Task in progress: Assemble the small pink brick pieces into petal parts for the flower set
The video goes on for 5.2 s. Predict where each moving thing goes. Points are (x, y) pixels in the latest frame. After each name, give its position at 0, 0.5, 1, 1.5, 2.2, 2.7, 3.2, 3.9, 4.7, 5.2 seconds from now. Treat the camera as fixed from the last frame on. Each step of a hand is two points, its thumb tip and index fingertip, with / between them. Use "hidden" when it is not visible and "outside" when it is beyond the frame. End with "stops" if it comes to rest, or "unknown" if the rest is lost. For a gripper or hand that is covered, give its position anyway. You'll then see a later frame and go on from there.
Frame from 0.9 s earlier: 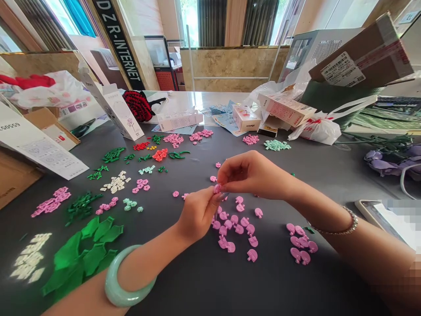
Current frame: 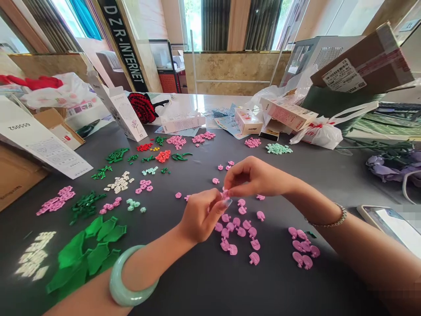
pink petal brick: (226, 194) (243, 178) stops
left hand: (226, 199)/(217, 217) (237, 219)/(222, 230) (230, 210)/(217, 227) (225, 215)/(220, 223) (202, 192)/(202, 211) (201, 190)/(201, 209) (200, 190)/(205, 208) (199, 184)/(208, 206) (210, 185)/(215, 207) (225, 170)/(223, 169)
right hand: (226, 196)/(229, 195) (245, 176)/(243, 181) (243, 169)/(240, 174) (181, 149)/(180, 144) (170, 147)/(173, 143) (170, 145)/(173, 142) (188, 140)/(189, 140) (261, 177)/(260, 179) (261, 185)/(257, 187) (257, 183)/(256, 184)

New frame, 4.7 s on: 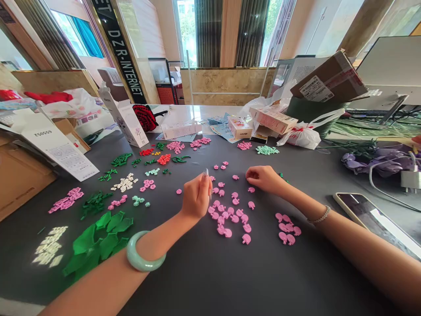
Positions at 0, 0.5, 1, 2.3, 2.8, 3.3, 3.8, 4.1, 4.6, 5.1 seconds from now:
pink petal brick: (226, 163) (226, 163) hidden (235, 175) (242, 187) (243, 184) (248, 191) (248, 193) (252, 194) (246, 190)
left hand: (206, 173)/(211, 195) (219, 166)/(218, 166) unknown
right hand: (251, 180)/(248, 181) (248, 178)/(247, 179) (250, 174)/(250, 175) (251, 178)/(250, 172) (245, 188)/(244, 188) (242, 195)/(240, 194) (245, 202)/(244, 204) (244, 205)/(246, 206) (245, 199)/(247, 202) (245, 191)/(248, 196)

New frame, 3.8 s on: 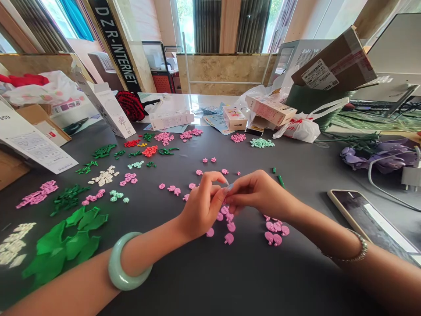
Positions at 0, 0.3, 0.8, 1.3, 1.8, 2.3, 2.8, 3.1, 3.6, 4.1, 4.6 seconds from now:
pink petal brick: (228, 190) (228, 193) (232, 195) (227, 189) (222, 184) (225, 186) (223, 189) (220, 181) (215, 175) (215, 177) (218, 181)
left hand: (224, 190)/(225, 187) (224, 192)/(227, 188) (226, 190)/(231, 184) (231, 181)/(227, 176) (221, 177)/(220, 175) (224, 180)/(217, 199) (222, 183)/(219, 199) (218, 177)/(219, 194) (212, 168)/(210, 192) (213, 170)/(212, 194) (216, 173)/(215, 197)
right hand: (223, 204)/(224, 205) (224, 206)/(225, 207) (226, 198)/(227, 203) (229, 189)/(230, 195) (224, 192)/(223, 194) (225, 188)/(230, 194) (229, 189)/(227, 194) (232, 176)/(225, 175) (241, 173)/(234, 177) (236, 173)/(232, 175) (223, 188)/(220, 187)

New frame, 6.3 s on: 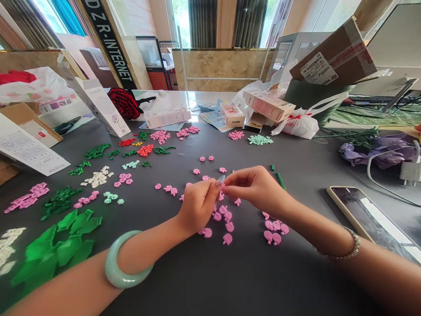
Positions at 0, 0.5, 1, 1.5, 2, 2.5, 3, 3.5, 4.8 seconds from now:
pink petal brick: (221, 185) (221, 187) (221, 190) (221, 190) (241, 177) (246, 180) stops
pink petal brick: (202, 159) (202, 159) (202, 159) (202, 159) (202, 159) (202, 159) (208, 153) (214, 147) (219, 147)
tiny pink connector piece: hidden (234, 172) (234, 172) (234, 172) (234, 172) (234, 172) (232, 169) (225, 148) (219, 144)
left hand: (218, 181)/(216, 204) (218, 183)/(217, 204) (217, 187)/(216, 207) (217, 187)/(215, 207) (201, 158)/(195, 171) (204, 152)/(195, 158) (208, 156)/(199, 162) (221, 139)/(216, 155) (220, 140)/(219, 160)
right hand: (221, 192)/(220, 193) (222, 191)/(224, 199) (223, 193)/(225, 199) (220, 196)/(224, 199) (240, 175)/(242, 180) (249, 178)/(249, 180) (236, 170)/(232, 172) (225, 150)/(226, 147) (219, 149)/(224, 146)

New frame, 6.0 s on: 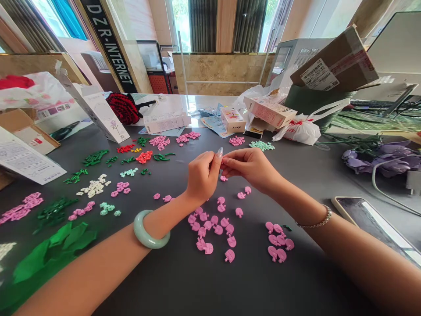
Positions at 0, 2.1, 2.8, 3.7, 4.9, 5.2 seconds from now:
pink petal brick: (221, 162) (95, 91) (84, 81) (152, 120) (214, 166) (219, 165)
left hand: (219, 154)/(216, 173) (95, 79)/(105, 104) (72, 59)/(96, 92) (157, 107)/(154, 127) (217, 151)/(209, 176) (220, 151)/(216, 176)
right hand: (220, 160)/(221, 167) (163, 148)/(164, 143) (166, 152)/(164, 146) (231, 174)/(229, 178) (229, 171)/(228, 169) (223, 170)/(222, 167)

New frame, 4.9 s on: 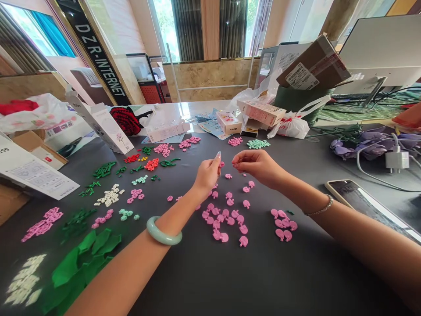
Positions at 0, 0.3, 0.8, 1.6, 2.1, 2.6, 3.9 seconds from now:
pink petal brick: (221, 164) (225, 163) (231, 163) (228, 162) (237, 164) (238, 169) hidden
left hand: (223, 151)/(218, 173) (226, 150)/(224, 172) (231, 157)/(226, 177) (226, 153)/(217, 171) (216, 157)/(206, 174) (213, 171)/(206, 177) (213, 161)/(207, 165)
right hand: (235, 167)/(233, 165) (230, 166)/(228, 164) (230, 168)/(232, 166) (230, 166)/(227, 167) (241, 168)/(236, 171) (241, 172)/(236, 176) (224, 164)/(219, 167)

